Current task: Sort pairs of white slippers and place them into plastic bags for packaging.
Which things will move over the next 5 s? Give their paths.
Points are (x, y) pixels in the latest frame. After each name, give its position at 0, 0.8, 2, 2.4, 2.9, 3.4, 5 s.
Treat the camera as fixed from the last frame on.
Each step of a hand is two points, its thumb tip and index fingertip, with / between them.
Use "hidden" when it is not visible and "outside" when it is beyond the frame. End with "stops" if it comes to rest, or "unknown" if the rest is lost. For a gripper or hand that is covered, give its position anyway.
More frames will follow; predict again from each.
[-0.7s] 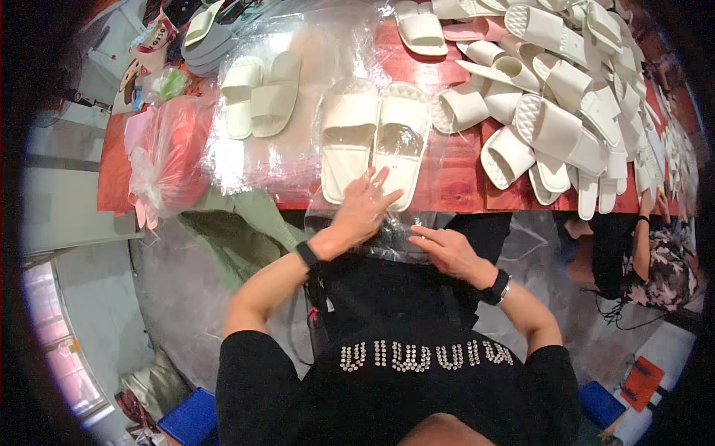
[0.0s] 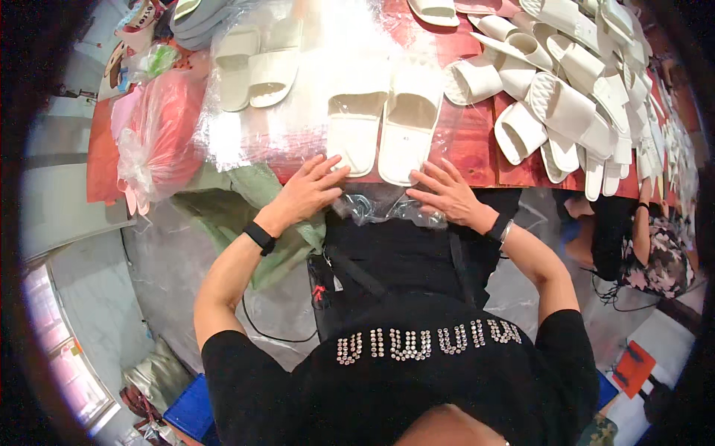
pair of white slippers in a clear plastic bag: (383, 123) (405, 173) (298, 167) hidden hidden hidden hidden
green woven sack: (240, 217) (240, 217) (259, 195) (254, 207) (270, 211) stops
empty clear plastic bag: hidden hidden hidden hidden hidden (320, 83) (400, 128)
left hand: (327, 198)/(348, 185) (366, 193)/(367, 186) (292, 182)/(293, 185) (309, 202)/(301, 197) (226, 153)/(221, 143) (310, 102)/(300, 93) (318, 86)/(319, 71)
right hand: (430, 202)/(413, 186) (455, 198)/(442, 185) (346, 227)/(323, 204) (344, 230)/(321, 191) (356, 181)/(345, 157) (394, 177)/(385, 165) (467, 131)/(464, 119)

